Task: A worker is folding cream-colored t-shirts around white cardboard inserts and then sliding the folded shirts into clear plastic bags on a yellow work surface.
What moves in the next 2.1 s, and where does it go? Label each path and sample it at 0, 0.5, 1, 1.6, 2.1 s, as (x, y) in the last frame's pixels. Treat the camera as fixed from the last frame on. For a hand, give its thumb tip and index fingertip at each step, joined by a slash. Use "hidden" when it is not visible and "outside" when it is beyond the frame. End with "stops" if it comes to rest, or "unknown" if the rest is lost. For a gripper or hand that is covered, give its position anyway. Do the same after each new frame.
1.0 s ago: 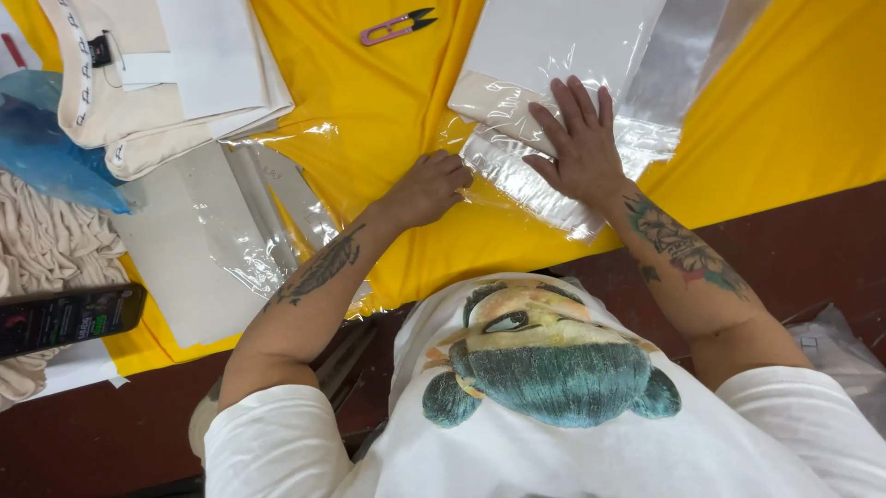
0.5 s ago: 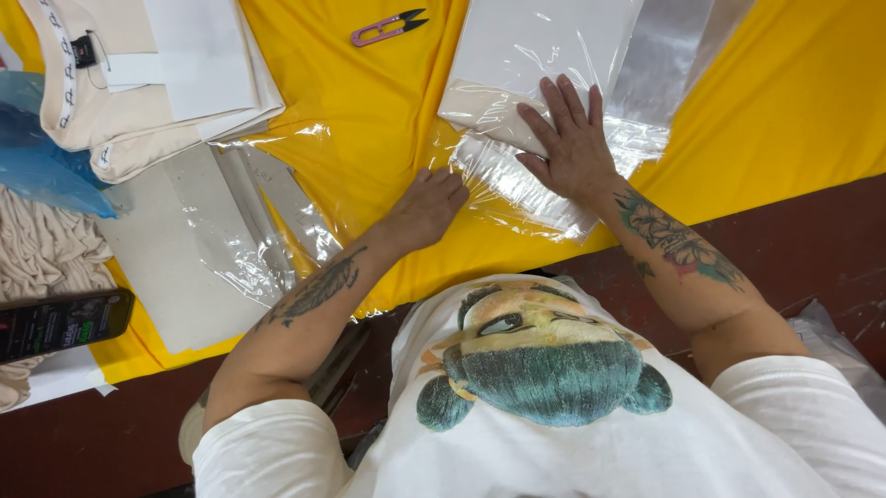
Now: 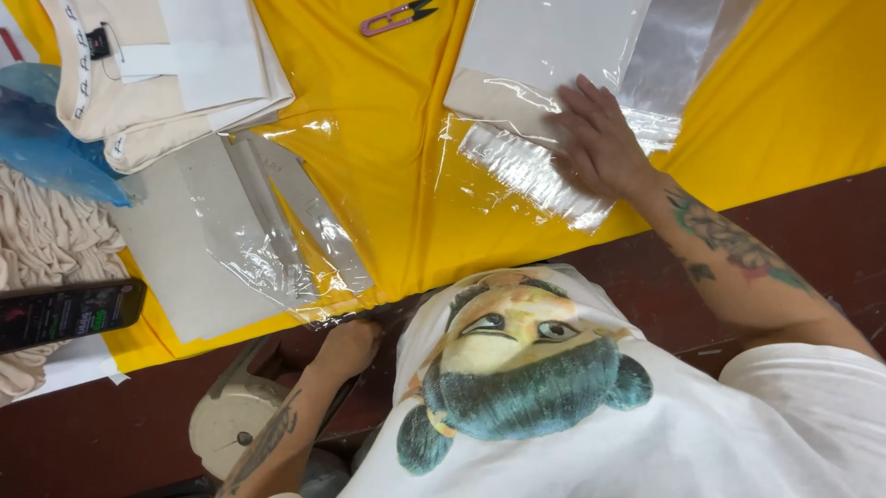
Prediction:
folded cream t-shirt in clear plastic bag: (545, 53) (545, 53) (574, 61) (578, 69) (581, 67)
left hand: (365, 341)/(371, 340) (369, 331)/(374, 324) (613, 117)/(638, 87) (471, 187)/(501, 178) (490, 179)/(499, 171)
right hand: (562, 151)/(545, 120) (579, 222)/(577, 216) (635, 225)/(641, 206) (618, 201)/(601, 177) (641, 163)/(623, 166)

